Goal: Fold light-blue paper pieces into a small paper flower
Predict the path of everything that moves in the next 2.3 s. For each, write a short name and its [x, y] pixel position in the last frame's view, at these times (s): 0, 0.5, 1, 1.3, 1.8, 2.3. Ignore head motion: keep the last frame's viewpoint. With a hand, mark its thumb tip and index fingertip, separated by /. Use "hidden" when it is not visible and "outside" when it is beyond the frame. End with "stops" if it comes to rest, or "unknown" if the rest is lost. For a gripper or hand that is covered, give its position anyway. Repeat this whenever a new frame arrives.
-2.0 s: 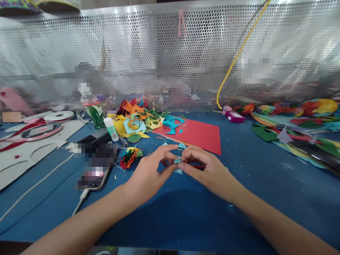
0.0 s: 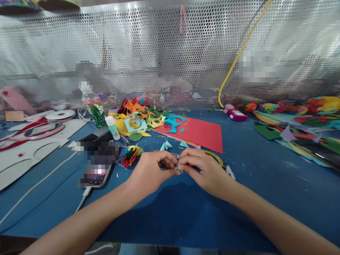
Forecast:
light-blue folded paper flower: [178, 167] [177, 162] [182, 163] [185, 162] [187, 178] [181, 166]
left hand: [180, 171]/[179, 165] [176, 166]/[177, 166] [184, 169]/[176, 170] [178, 162]/[177, 158] [181, 169]/[180, 168] [181, 168]/[179, 170]
right hand: [181, 164]/[181, 171] [181, 162]/[179, 165] [187, 165]/[180, 157] [190, 165]/[184, 156] [189, 168]/[182, 170] [185, 162]/[177, 160]

